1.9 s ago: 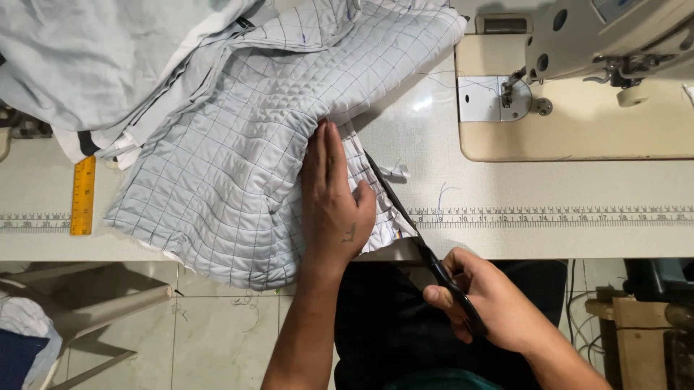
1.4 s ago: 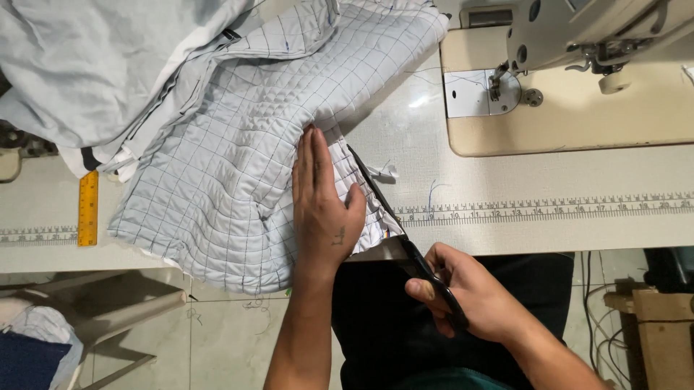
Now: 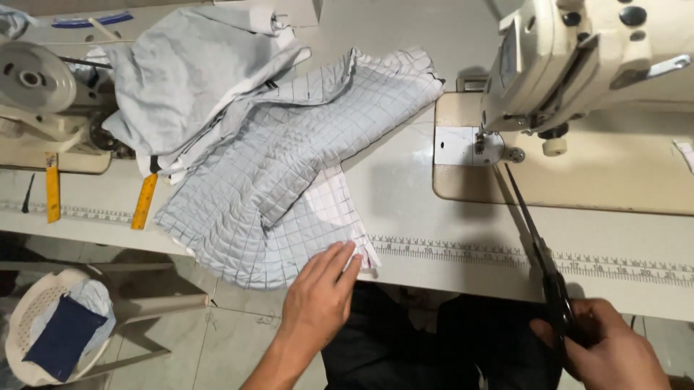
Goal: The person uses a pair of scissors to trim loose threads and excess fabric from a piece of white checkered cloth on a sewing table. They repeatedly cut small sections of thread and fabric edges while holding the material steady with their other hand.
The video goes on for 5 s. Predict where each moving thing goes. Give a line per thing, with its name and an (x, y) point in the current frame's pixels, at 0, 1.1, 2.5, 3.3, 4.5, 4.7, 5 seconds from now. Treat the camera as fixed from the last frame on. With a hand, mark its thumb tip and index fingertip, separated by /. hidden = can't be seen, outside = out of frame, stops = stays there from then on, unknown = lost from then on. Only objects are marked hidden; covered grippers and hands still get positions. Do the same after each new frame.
black tailor's scissors: (544, 260) (573, 228) (615, 237) stops
white checkered quilted cloth: (291, 173) (349, 241) (243, 284) (430, 267) (157, 71) outside (327, 165)
left hand: (345, 277)/(359, 256) (309, 157)/(285, 137) unknown
right hand: (536, 324)/(568, 324) (616, 293)/(614, 264) (540, 375)/(576, 243) (572, 285)/(600, 286) outside (540, 19)/outside (419, 243)/(408, 234)

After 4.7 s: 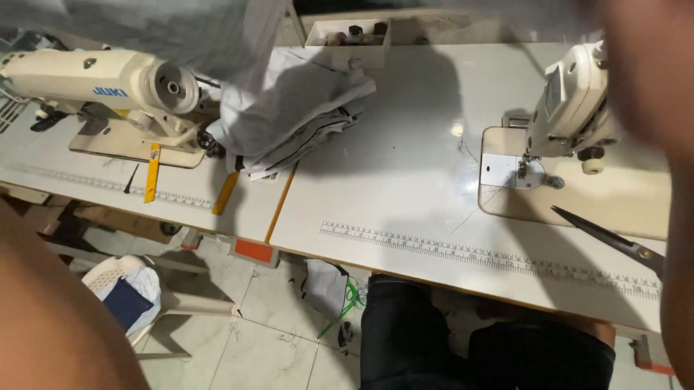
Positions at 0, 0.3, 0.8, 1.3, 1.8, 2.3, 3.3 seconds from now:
white checkered quilted cloth: (206, 32) (391, 173) (391, 176) (394, 179) (397, 183) (392, 194) (394, 203)
left hand: (47, 170)/(14, 148) (239, 236)/(248, 226) (400, 233)/(395, 197) (462, 235)/(463, 206) (479, 210)/(466, 174) (378, 184)/(354, 159) (293, 201)/(270, 202)
right hand: (584, 67)/(647, 25) (468, 249)/(459, 239) (470, 291)/(453, 276) (455, 309)/(444, 281) (456, 319)/(445, 290) (435, 272)/(436, 221) (445, 230)/(470, 191)

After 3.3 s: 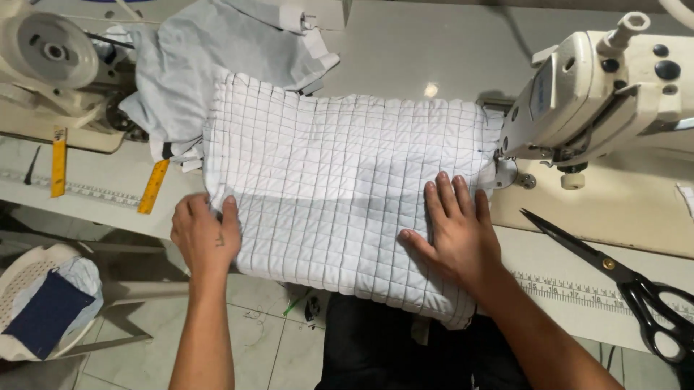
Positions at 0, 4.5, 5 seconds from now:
white checkered quilted cloth: (347, 200) (306, 214) (311, 204)
right hand: (400, 234)/(430, 188) (376, 278)/(387, 228) (378, 275)/(389, 225)

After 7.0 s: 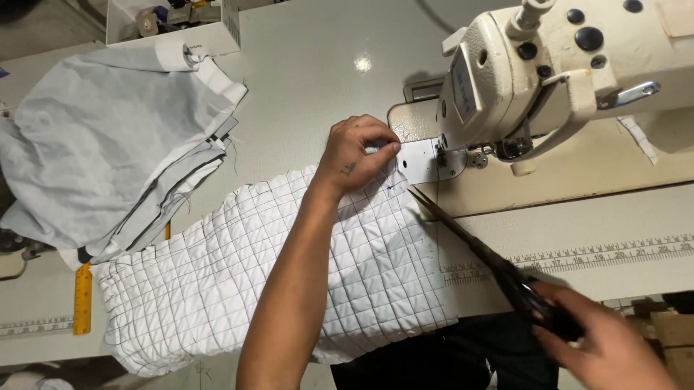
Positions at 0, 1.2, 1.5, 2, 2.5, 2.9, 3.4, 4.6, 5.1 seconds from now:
black tailor's scissors: (493, 262) (463, 239) (466, 239) (459, 243) (429, 240) (427, 233) (424, 231) (412, 225) (411, 231)
white checkered quilted cloth: (271, 276) (262, 277) (265, 277) (268, 277) (264, 278) (265, 275) (265, 274) (254, 278) (253, 278)
tangle of dark loose threads: hidden hidden hidden (394, 129) (394, 129) (394, 129) (394, 129) (378, 124) (375, 124)
left hand: (399, 147)/(399, 144) (382, 125)/(383, 127) (385, 146)/(390, 127) (387, 143)/(388, 141) (381, 137)/(384, 139) (382, 138)/(383, 142) (383, 140)/(384, 142) (372, 127)/(372, 131) (366, 123)/(367, 129)
right hand: (539, 330)/(533, 288) (490, 307)/(500, 267) (489, 307)/(500, 268) (490, 305)/(481, 270) (490, 285)/(446, 284) (483, 277)/(438, 278) (479, 276)/(437, 276) (467, 263)/(423, 270) (462, 273)/(427, 275)

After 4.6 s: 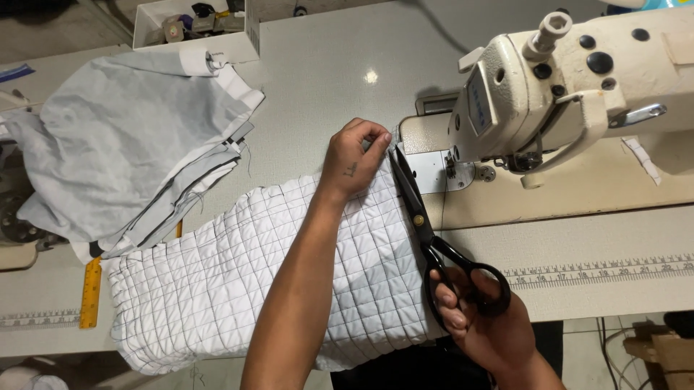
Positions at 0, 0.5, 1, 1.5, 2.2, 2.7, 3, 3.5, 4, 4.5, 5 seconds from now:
white checkered quilted cloth: (273, 276) (272, 276) (272, 276) (273, 284) (273, 284) (273, 284) (273, 284) (273, 284) (290, 290) (293, 286) (326, 293)
tangle of dark loose threads: (395, 133) (392, 133) (391, 137) (375, 136) (331, 116) (326, 123) stops
left hand: (388, 136)/(388, 140) (383, 132)/(383, 138) (387, 144)/(387, 147) (359, 131)/(361, 136) (342, 142)/(340, 127) (312, 117)/(312, 102) (363, 124)/(362, 104) (355, 132)/(355, 118) (235, 191)/(242, 192) (251, 187)/(255, 185) (312, 205)/(300, 195)
right hand: (477, 272)/(433, 278) (472, 283)/(436, 284) (482, 286)/(439, 288) (475, 287)/(435, 287) (475, 285)/(435, 286) (475, 283)/(436, 284) (476, 280)/(436, 280) (471, 276)/(436, 276) (474, 273)/(437, 273) (473, 272)/(437, 271) (466, 285)/(440, 274)

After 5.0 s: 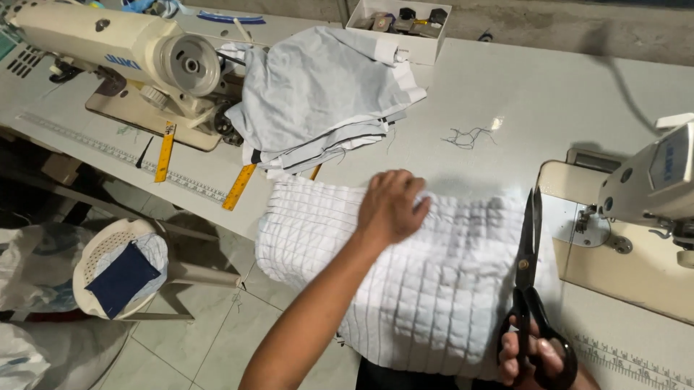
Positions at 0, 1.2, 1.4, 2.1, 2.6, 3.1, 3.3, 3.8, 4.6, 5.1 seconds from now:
black tailor's scissors: (525, 276) (536, 281) (535, 279) (458, 306) (406, 324) (411, 317) (411, 315) (409, 327) (400, 332) (403, 324)
white checkered quilted cloth: (407, 276) (444, 306) (444, 307) (455, 308) (456, 307) (458, 303) stops
left hand: (429, 199)/(421, 187) (366, 235)/(371, 233) (369, 238)/(371, 234) (358, 236)/(362, 233) (357, 236)/(360, 235) (348, 234)/(352, 233) (338, 246)/(337, 231) (350, 248)/(353, 248) (347, 248)/(350, 250) (336, 248)/(339, 243)
right hand: (541, 341)/(515, 320) (557, 345)/(531, 322) (557, 343)/(536, 317) unknown

